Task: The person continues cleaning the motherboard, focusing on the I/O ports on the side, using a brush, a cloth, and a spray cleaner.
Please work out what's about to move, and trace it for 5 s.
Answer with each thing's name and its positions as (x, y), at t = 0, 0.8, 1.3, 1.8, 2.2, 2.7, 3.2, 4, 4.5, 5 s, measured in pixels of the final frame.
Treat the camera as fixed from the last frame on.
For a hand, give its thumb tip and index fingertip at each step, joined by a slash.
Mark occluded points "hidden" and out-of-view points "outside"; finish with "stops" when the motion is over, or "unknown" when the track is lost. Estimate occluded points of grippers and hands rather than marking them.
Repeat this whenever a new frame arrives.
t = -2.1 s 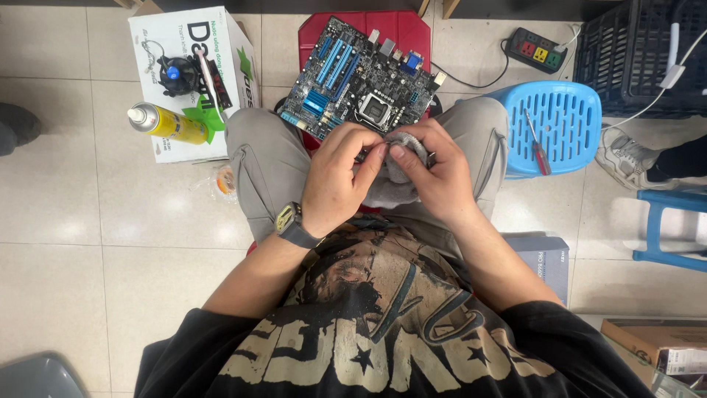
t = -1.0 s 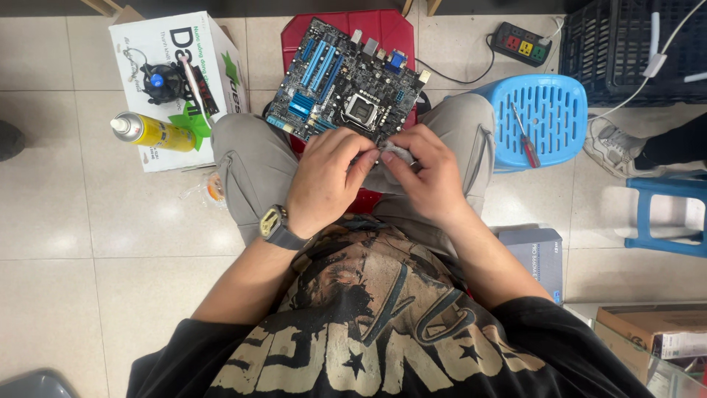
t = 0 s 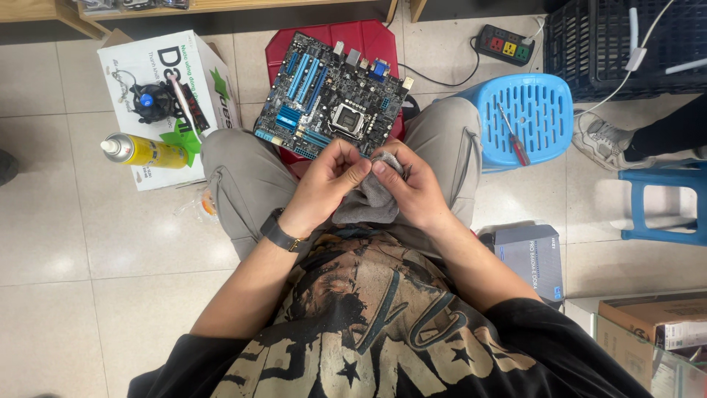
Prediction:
left hand: (369, 163)/(361, 162) (366, 158)/(364, 154) (358, 162)/(355, 160) (358, 162)/(353, 160) (355, 171)/(352, 170) (360, 169)/(359, 171) (354, 163)/(355, 166) (355, 162)/(357, 165) (359, 165)/(359, 168) (361, 164)/(359, 165)
right hand: (377, 163)/(369, 162) (376, 149)/(368, 149) (366, 163)/(374, 146) (364, 166)/(365, 150) (364, 165)/(364, 156) (372, 156)/(365, 152) (373, 164)/(368, 157) (391, 146)/(380, 154) (378, 161)/(376, 158) (370, 165)/(370, 155)

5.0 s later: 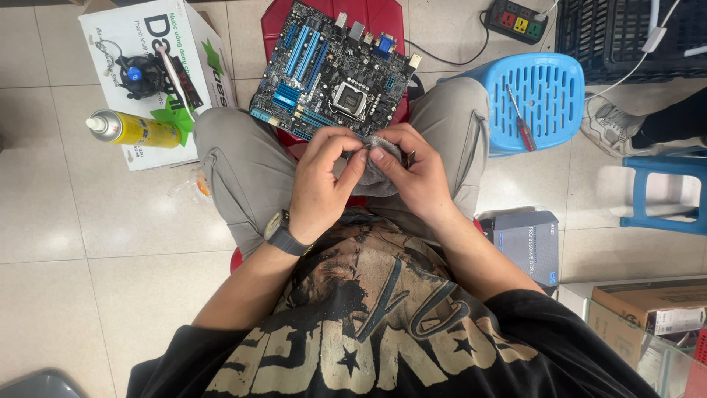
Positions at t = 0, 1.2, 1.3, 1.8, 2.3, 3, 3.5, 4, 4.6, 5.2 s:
grey cleaning cloth: (377, 171) (382, 177) (380, 177) (382, 173) (372, 179) (367, 175) (367, 175) (363, 178) (365, 178) (366, 184)
metal tweezers: hidden hidden hidden (419, 135) (411, 138) (400, 143) hidden hidden hidden hidden
left hand: (363, 150)/(361, 151) (373, 154)/(377, 146) (372, 153)/(377, 147) (370, 161)/(381, 133) (369, 159)/(370, 145) (359, 151)/(358, 142) (354, 146)/(361, 151) stops
right hand: (373, 150)/(372, 140) (386, 139)/(379, 139) (386, 139)/(380, 138) (391, 126)/(385, 129) (388, 126)/(377, 141) (370, 131)/(368, 138) (372, 135)/(368, 143) (366, 138)/(365, 147) (364, 145)/(365, 144) (372, 139)/(375, 160)

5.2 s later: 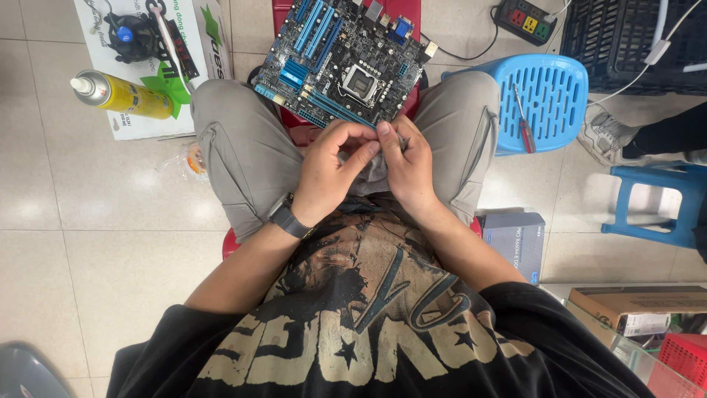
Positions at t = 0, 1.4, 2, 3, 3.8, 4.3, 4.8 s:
grey cleaning cloth: (376, 171) (375, 166) (445, 192) (454, 189) (452, 190) (471, 119) (457, 201)
small square CPU chip: hidden (377, 124) hidden hidden hidden (175, 98) (175, 98)
left hand: (378, 142)/(375, 134) (366, 131)/(364, 124) (327, 2)/(323, 4) (179, 27)/(179, 37) (190, 34)/(193, 36) (346, 64)/(373, 55) (277, 108)/(258, 115)
right hand: (385, 126)/(384, 148) (385, 122)/(384, 129) (477, 145)/(466, 154) (471, 143)/(455, 162) (473, 135)/(455, 159) (459, 152)/(436, 156) (477, 141)/(453, 157)

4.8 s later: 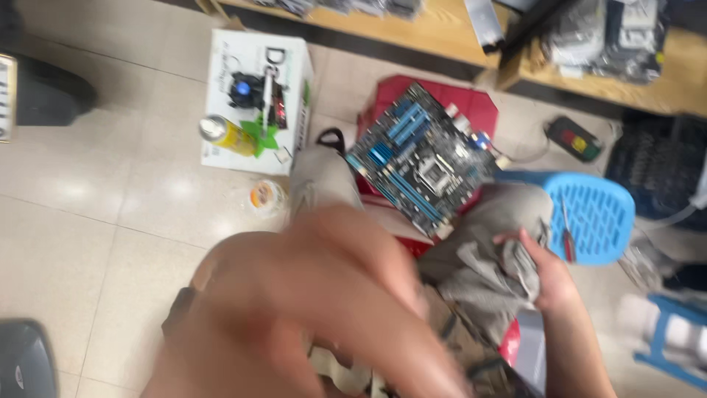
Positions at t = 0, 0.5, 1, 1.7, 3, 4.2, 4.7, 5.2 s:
grey cleaning cloth: (497, 282) (488, 264) (486, 262) (494, 262) (431, 240) (300, 214) (453, 242) (645, 241)
black and blue motherboard: (425, 160) (422, 145) (424, 155) stops
metal tweezers: hidden (538, 230) (539, 229) (550, 234) (559, 244) (472, 110) stops
left hand: (423, 205)/(411, 209) (388, 128)/(371, 101) (431, 178)/(416, 154) (454, 192)/(458, 173) (421, 233)/(427, 229) (286, 181)/(283, 167) (434, 229)/(435, 226) (277, 122)/(271, 121)
right hand: (525, 232)/(499, 241) (514, 229)/(495, 222) (506, 236)/(498, 217) (516, 236)/(508, 219) (557, 233)/(558, 225) (487, 100)/(488, 86) (510, 198)/(498, 209) (623, 268)/(636, 280)

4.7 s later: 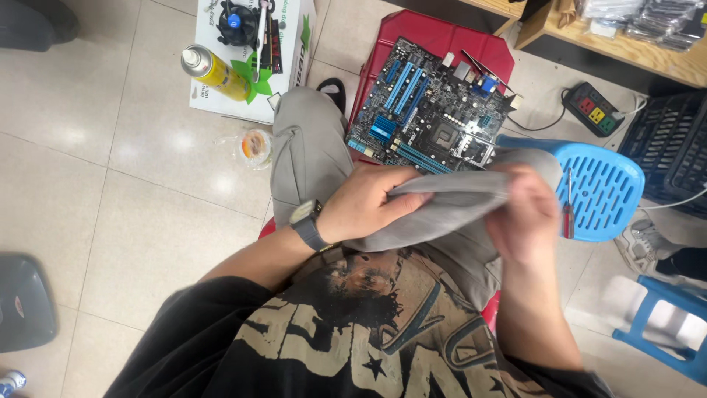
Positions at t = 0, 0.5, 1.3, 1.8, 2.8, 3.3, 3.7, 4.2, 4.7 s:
grey cleaning cloth: (442, 208) (650, 229) (591, 204) stops
yellow spray can: (215, 72) (215, 72) (215, 72) (215, 72) (216, 71) (223, 69) (240, 64) (457, 147) (459, 147)
white and pink toothbrush: (260, 42) (260, 42) (265, 42) (256, 47) (439, 189) (463, 184) (491, 152) (518, 193) (518, 176)
left hand: (422, 192)/(425, 190) (272, 70)/(267, 68) (284, 77)/(268, 70) (250, 63)/(248, 59) (227, 62)/(183, 53) outside (185, 6)/outside (487, 137)/(505, 60) (489, 139)/(502, 56)
right hand: (510, 167)/(496, 178) (621, 254)/(632, 269) (568, 207)/(570, 209) (578, 184)/(579, 180) (439, 214)/(433, 205) (460, 210)/(455, 199) (471, 192)/(465, 166) (501, 210)/(515, 167) (495, 191)/(530, 134)

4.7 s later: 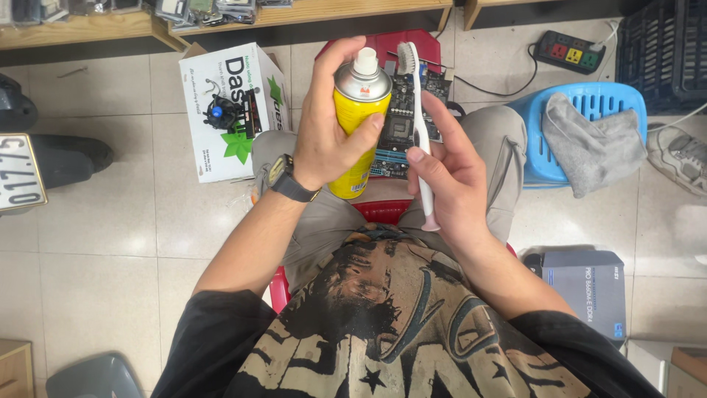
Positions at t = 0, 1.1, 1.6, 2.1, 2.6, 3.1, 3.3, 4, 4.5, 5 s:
yellow spray can: (357, 127) (366, 138) (368, 136) (367, 136) (363, 133) (247, 82) (175, 91) (226, 141) (217, 145) (213, 140)
white and pink toothbrush: (421, 133) (425, 137) (421, 139) (419, 144) (420, 145) (432, 143) (451, 150) (453, 124) (453, 125) (439, 125)
left hand: (379, 112)/(359, 45) (384, 121)/(368, 65) (398, 124)/(376, 71) (396, 126)/(380, 77) (393, 119)/(374, 69) (260, 60)/(172, 12) (163, 74)/(100, 64) (230, 138)/(195, 126) (219, 144)/(188, 134) (238, 123)/(185, 117)
right hand: (413, 153)/(428, 96) (420, 156)/(429, 100) (418, 156)/(421, 101) (417, 158)/(415, 106) (420, 159)/(418, 107) (433, 157)/(433, 109) (450, 163)/(454, 123) (458, 154)/(459, 126) (462, 150)/(456, 123) (450, 133)/(445, 117)

